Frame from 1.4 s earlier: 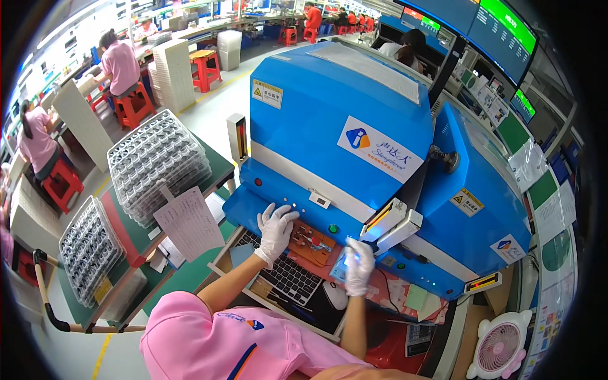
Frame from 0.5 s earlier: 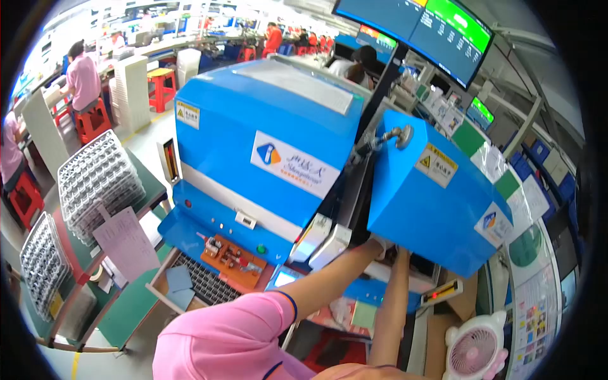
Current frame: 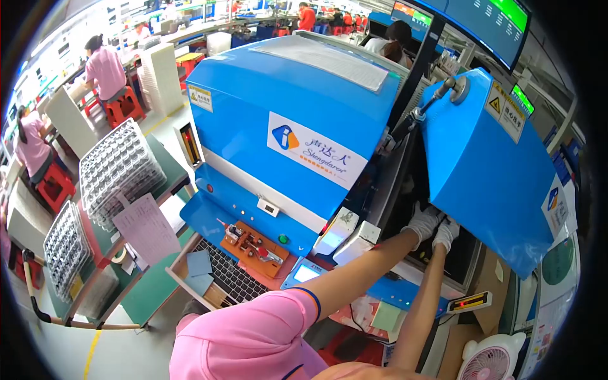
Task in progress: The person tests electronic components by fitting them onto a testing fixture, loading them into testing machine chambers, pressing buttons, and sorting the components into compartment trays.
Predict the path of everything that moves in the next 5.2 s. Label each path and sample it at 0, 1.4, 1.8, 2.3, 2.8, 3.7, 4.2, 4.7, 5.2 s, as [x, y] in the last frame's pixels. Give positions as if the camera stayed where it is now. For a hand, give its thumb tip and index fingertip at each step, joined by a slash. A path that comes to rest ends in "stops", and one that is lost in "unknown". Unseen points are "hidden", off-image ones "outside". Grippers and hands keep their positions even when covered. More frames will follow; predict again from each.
left hand: [437, 227]/[441, 214] [349, 290]/[367, 280] [336, 305]/[360, 285] [341, 297]/[349, 291] [109, 146]/[107, 147] [120, 130]/[118, 128] [58, 252]/[54, 258] [61, 264]/[60, 266] [51, 254]/[50, 248]
right hand: [445, 216]/[447, 215] [455, 271]/[472, 264] [425, 308]/[440, 305] [426, 310]/[442, 309] [264, 278]/[256, 256] [266, 263]/[275, 226] [267, 263]/[277, 225] [271, 260]/[276, 231] [264, 256]/[267, 253]

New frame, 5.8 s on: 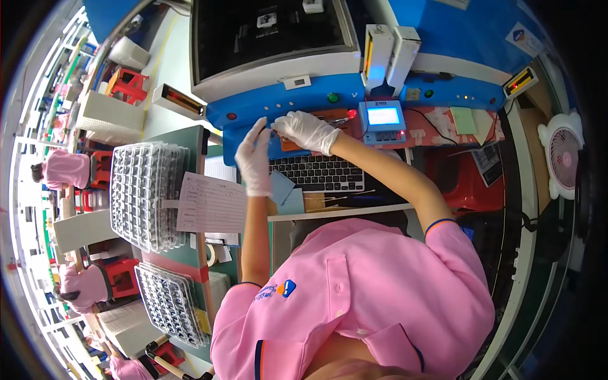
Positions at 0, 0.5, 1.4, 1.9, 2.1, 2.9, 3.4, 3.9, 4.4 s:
small black electronic component: [310, 120] [343, 105] hidden hidden hidden hidden [265, 14] [255, 17] [255, 17]
small black electronic component: [265, 128] [285, 128] stops
small black electronic component: [267, 19] [267, 19] [267, 19] [262, 16] [259, 14] [250, 9] [249, 10] [248, 109] [254, 103]
left hand: [268, 131]/[265, 122] [287, 126]/[283, 118] [241, 54]/[228, 42] [265, 22]/[260, 13] [268, 19]/[268, 15] [252, 9]/[247, 2] [254, 9]/[250, 5] [250, 99]/[249, 99] [259, 101]/[255, 98]
right hand: [283, 132]/[280, 129] [338, 108]/[332, 98] [274, 72]/[265, 74] [279, 6]/[278, 2] [281, 9]/[280, 4] [268, 15]/[266, 9] [265, 18]/[265, 13] [318, 90]/[317, 83] [334, 97]/[336, 89]

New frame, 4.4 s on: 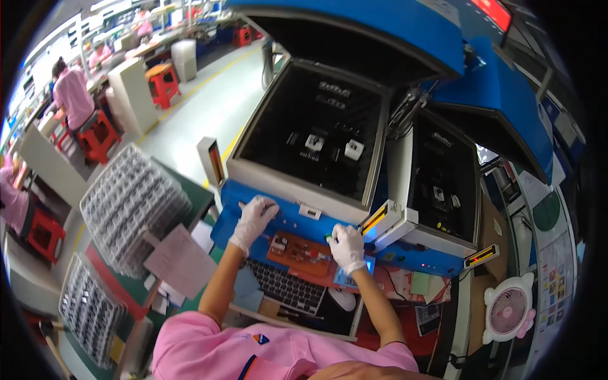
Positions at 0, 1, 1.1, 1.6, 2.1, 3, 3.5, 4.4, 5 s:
small black electronic component: hidden hidden hidden hidden hidden hidden [88, 250] [265, 244] [265, 235]
left hand: [275, 210]/[273, 205] [120, 165]/[112, 165] [121, 168]/[113, 167] [120, 165]/[115, 166] [72, 201]/[72, 203] [86, 274]/[83, 271] [98, 256]/[95, 245] [269, 250]/[273, 242] [268, 237]/[269, 228]
right hand: [331, 237]/[337, 233] [338, 251]/[332, 253] [337, 254]/[332, 256] [337, 253]/[334, 255] [369, 279]/[375, 285] [408, 326]/[391, 306] [333, 288]/[331, 252] [331, 255]/[329, 250] [283, 243]/[281, 239]

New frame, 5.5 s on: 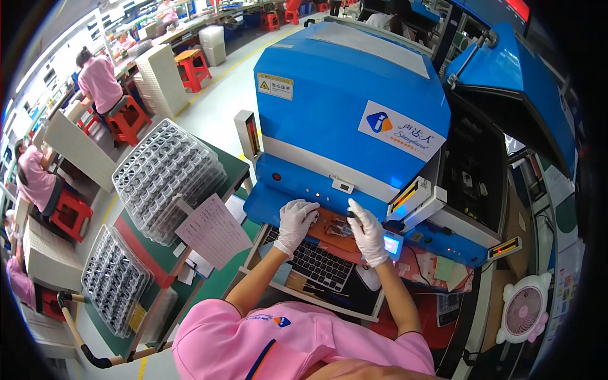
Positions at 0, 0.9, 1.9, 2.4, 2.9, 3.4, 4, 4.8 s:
small black electronic component: hidden hidden hidden hidden hidden hidden [254, 256] [301, 275]
small black electronic component: [351, 215] hidden hidden hidden [468, 181] [468, 181] hidden hidden
left hand: [313, 214]/[316, 206] [313, 215]/[315, 205] [470, 184]/[470, 177] [458, 258]/[463, 251] [410, 254]/[424, 240] [412, 255]/[427, 237] [257, 264]/[257, 256] [302, 281]/[306, 271]
right hand: [349, 220]/[349, 206] [420, 220]/[422, 208] [474, 179]/[476, 174] [467, 178]/[470, 169] [486, 239]/[500, 239] [481, 256]/[491, 259] [441, 305]/[451, 291] [361, 263]/[364, 262]

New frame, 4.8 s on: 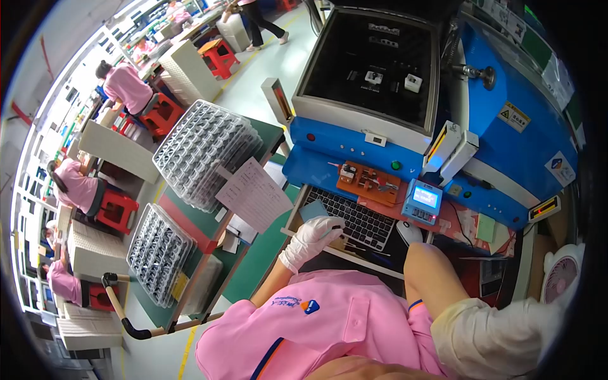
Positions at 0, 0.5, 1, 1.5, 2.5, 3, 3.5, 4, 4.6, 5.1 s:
small black electronic component: [337, 228] [350, 229] [337, 202] [325, 176] [331, 164] [347, 169] stops
small black electronic component: [373, 76] [373, 76] [373, 76] [373, 76] hidden hidden hidden hidden [355, 53] [357, 50]
small black electronic component: [348, 173] [348, 173] [348, 173] [348, 173] [345, 169] [406, 176] [374, 167] [377, 118] [378, 74] [371, 75]
left hand: [339, 233]/[342, 223] [354, 232]/[355, 224] [350, 227]/[351, 219] [332, 182]/[334, 172] [337, 168]/[335, 159] [351, 171]/[351, 161] [350, 164]/[355, 156] [378, 75]/[379, 64] [359, 53]/[356, 46] [361, 51]/[357, 44]
right hand: [404, 226]/[407, 225] [404, 224]/[405, 226] [407, 324]/[394, 328] [365, 183]/[362, 172] [345, 171]/[341, 163] [402, 180]/[405, 168] [370, 170]/[372, 159] [381, 68]/[382, 60] [377, 74]/[378, 69] [373, 75]/[375, 66]

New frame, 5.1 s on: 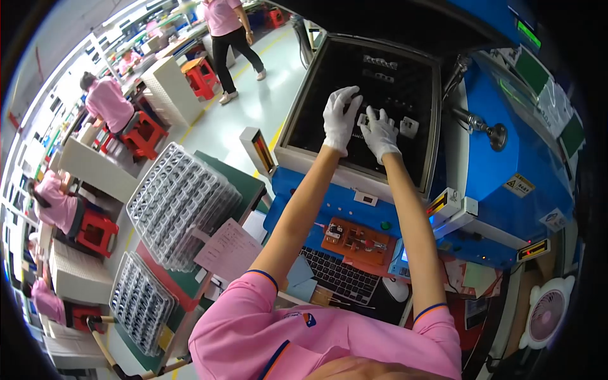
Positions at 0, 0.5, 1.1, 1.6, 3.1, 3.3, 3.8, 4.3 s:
small black electronic component: [353, 97] [332, 210] hidden hidden hidden hidden hidden hidden
left hand: [359, 99]/[355, 89] [340, 215]/[338, 211] [239, 212]/[243, 200] [158, 176]/[153, 179] [127, 288]/[124, 287] [133, 283]/[131, 284] [126, 279]/[124, 271] [291, 237]/[292, 229]
right hand: [367, 122]/[370, 111] [386, 229]/[391, 224] [374, 260]/[371, 244] [374, 246]/[371, 234] outside [339, 299]/[327, 293] [376, 245]/[376, 236] [330, 232]/[327, 225]

